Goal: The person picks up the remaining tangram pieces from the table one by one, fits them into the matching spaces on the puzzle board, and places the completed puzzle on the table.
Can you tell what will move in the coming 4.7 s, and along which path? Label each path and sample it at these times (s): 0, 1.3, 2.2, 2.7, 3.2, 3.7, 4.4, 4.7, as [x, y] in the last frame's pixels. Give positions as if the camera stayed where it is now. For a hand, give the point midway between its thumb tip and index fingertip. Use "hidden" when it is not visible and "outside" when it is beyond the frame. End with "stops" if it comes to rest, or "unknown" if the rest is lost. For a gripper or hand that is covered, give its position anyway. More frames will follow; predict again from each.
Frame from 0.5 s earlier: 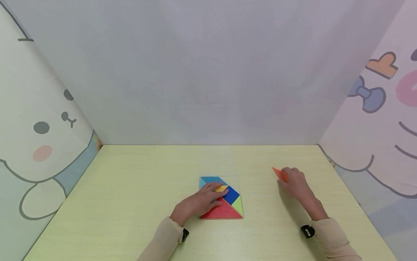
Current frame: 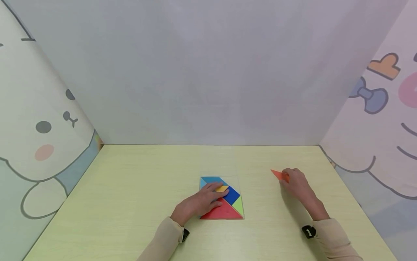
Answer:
orange triangular tangram piece: [280, 176] [280, 177] [280, 180] [273, 180] [266, 180] [259, 181] [248, 181] [244, 180]
right hand: [284, 180] [283, 180] [281, 178] [275, 179] [268, 180] [261, 180] [250, 181] [246, 180]

